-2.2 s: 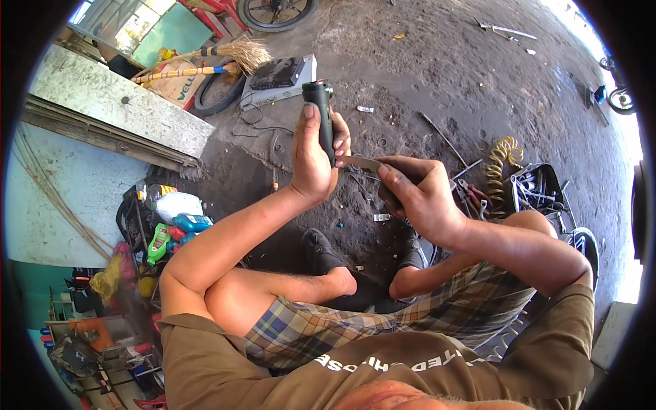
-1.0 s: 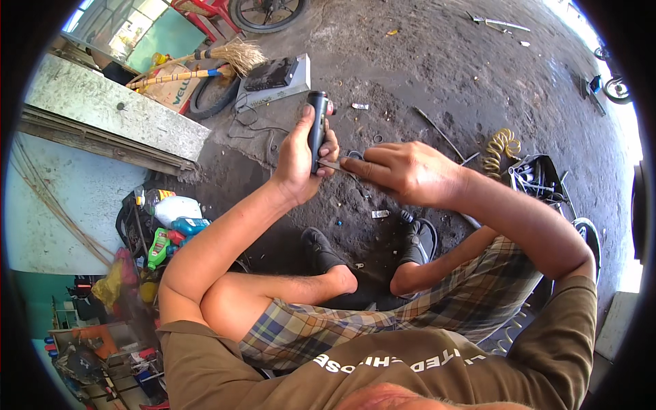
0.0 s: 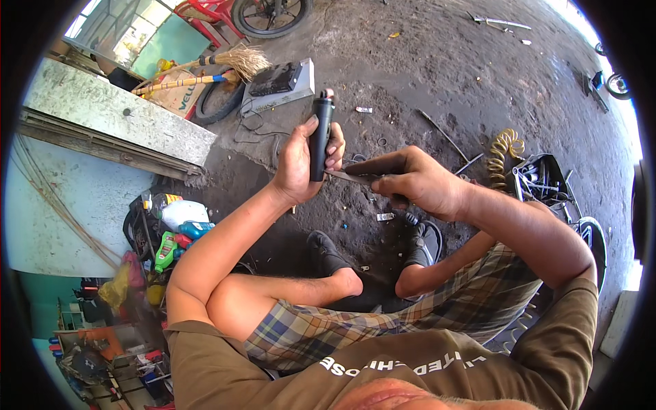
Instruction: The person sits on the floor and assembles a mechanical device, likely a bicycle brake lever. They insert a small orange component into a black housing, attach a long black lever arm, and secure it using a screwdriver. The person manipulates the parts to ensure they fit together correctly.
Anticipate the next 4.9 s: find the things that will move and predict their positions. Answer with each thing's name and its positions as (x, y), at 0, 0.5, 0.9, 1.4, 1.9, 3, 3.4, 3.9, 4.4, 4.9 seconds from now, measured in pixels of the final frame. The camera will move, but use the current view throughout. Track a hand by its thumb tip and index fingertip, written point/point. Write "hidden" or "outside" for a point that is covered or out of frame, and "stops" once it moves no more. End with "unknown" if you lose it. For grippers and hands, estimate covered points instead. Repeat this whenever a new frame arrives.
black cylindrical handle device: (320, 137) (317, 148) (313, 147) (315, 150) (319, 149) (324, 147) (328, 153) (316, 144) (307, 131) (310, 130)
flat metal blade tool with dark handle: (363, 181) (357, 191) (353, 191) (359, 192) (349, 179) (358, 174) (356, 182) (360, 173) (352, 155) (352, 163)
left hand: (314, 116)/(333, 138) (302, 109)/(340, 121) (289, 104)/(332, 117) (295, 110)/(332, 122) (308, 107)/(333, 127) (308, 107)/(338, 122) (316, 113)/(341, 129) (300, 106)/(329, 118) (289, 92)/(320, 105) (295, 90)/(324, 105)
right hand: (373, 188)/(354, 176) (360, 191)/(349, 179) (357, 196)/(354, 185) (359, 201)/(352, 189) (375, 193)/(357, 175) (365, 175)/(367, 172) (369, 188)/(370, 181) (367, 185)/(359, 175) (350, 154)/(354, 159) (355, 167)/(361, 152)

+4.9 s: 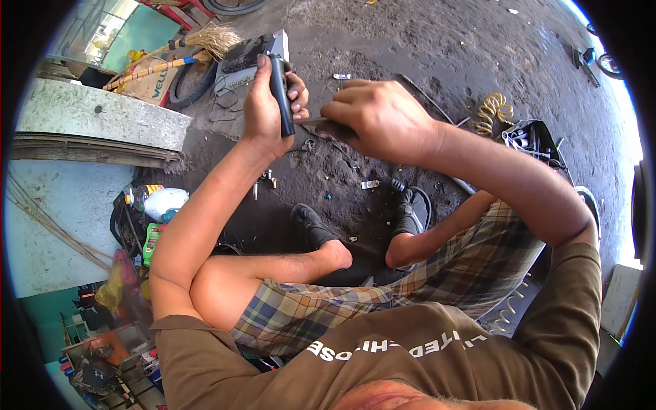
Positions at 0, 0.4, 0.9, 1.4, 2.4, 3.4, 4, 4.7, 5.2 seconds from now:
black cylindrical handle device: (281, 95) (285, 87) (277, 82) (283, 88) (285, 89) (276, 94) (285, 100) (289, 101) (301, 104)
flat metal blade tool with dark handle: (328, 126) (330, 116) (340, 99) (320, 114) (332, 118) (342, 108) (345, 117) (343, 114) (347, 131)
left hand: (261, 55)/(294, 68) (264, 46)/(298, 58) (256, 44)/(290, 52) (257, 50)/(292, 60) (258, 52)/(297, 57) (253, 57)/(287, 67) (259, 65)/(292, 77) (264, 66)/(296, 76) (282, 64)/(312, 77)
right hand: (332, 131)/(338, 114) (330, 124)/(340, 117) (326, 74)/(323, 66) (340, 123)/(327, 108) (332, 111)/(344, 125) (350, 112)/(339, 93) (351, 90)/(354, 104) (351, 133)/(344, 109) (353, 138)/(349, 132)

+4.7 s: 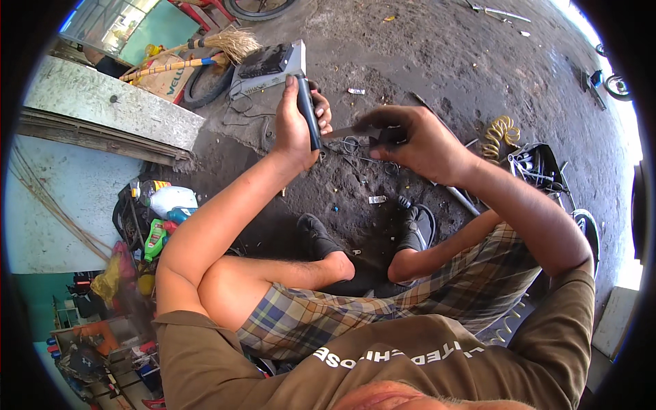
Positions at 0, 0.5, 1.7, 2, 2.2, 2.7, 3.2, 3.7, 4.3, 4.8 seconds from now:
flat metal blade tool with dark handle: (361, 130) (362, 147) (361, 147) (361, 149) (359, 151) (363, 134) (364, 127) (365, 121) (362, 117) (369, 128)
left hand: (288, 76)/(317, 89) (307, 76)/(333, 92) (306, 75)/(335, 94) (305, 75)/(336, 92) (306, 76)/(334, 91) (290, 73)/(319, 89) (289, 80)/(319, 92) (291, 83)/(319, 97) stops
right hand: (368, 149)/(362, 126) (368, 154)/(364, 147) (370, 153)/(369, 146) (368, 153)/(370, 149) (368, 155)/(367, 157) (369, 112)/(368, 113) (370, 104)/(376, 115) (374, 116)/(383, 112) (375, 110)/(374, 96) (375, 109)/(369, 110)

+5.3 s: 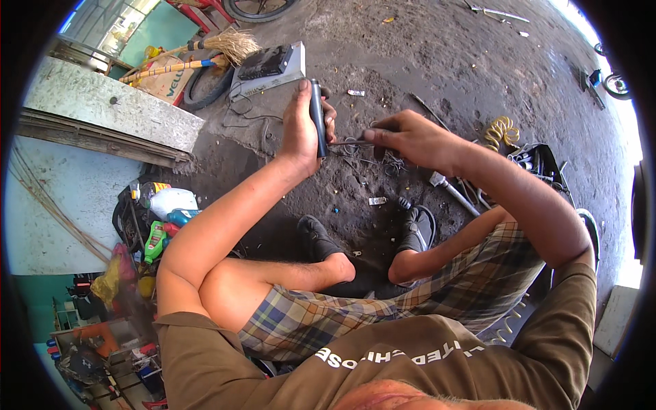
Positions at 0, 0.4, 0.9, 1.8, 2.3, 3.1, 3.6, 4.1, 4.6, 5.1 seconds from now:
black cylindrical handle device: (318, 118) (327, 123) (331, 124) (340, 126) (344, 146) (339, 122) (339, 121) (344, 133) (338, 127) (342, 122)
flat metal blade tool with dark handle: (364, 142) (367, 148) (364, 144) (369, 145) (362, 170) (379, 145) (378, 143) (373, 148) (376, 136) (387, 164)
left hand: (302, 79)/(328, 96) (319, 84)/(339, 104) (321, 84)/(342, 103) (326, 85)/(351, 103) (351, 116)/(367, 130) (328, 90)/(345, 102) (328, 87)/(344, 103) (340, 105)/(354, 116) (330, 98)/(345, 112) (333, 90)/(345, 105)
right hand: (367, 144)/(371, 146) (373, 159)/(367, 146) (360, 155)/(362, 148) (355, 161)/(355, 146) (366, 174)/(352, 158) (351, 148)/(353, 156) (352, 152)/(354, 156) (360, 156)/(356, 140) (353, 146)/(354, 145) (356, 146)/(362, 156)

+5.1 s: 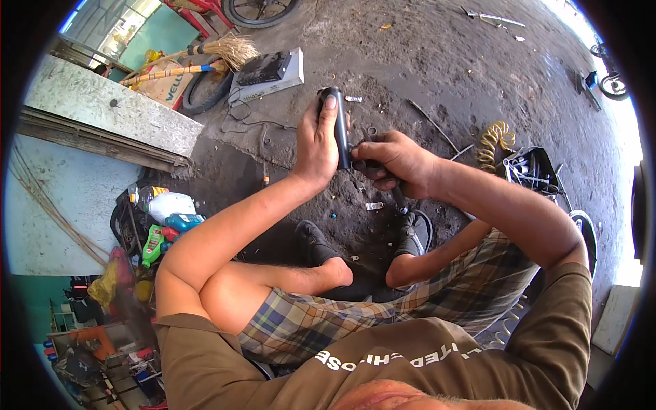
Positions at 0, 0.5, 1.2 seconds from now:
flat metal blade tool with dark handle: (383, 169) (375, 146) (367, 165)
left hand: (331, 97)/(343, 112) (332, 101)/(347, 118) (339, 107)/(357, 118)
right hand: (354, 152)/(359, 161) (356, 159)/(359, 150) (361, 166)/(356, 151)

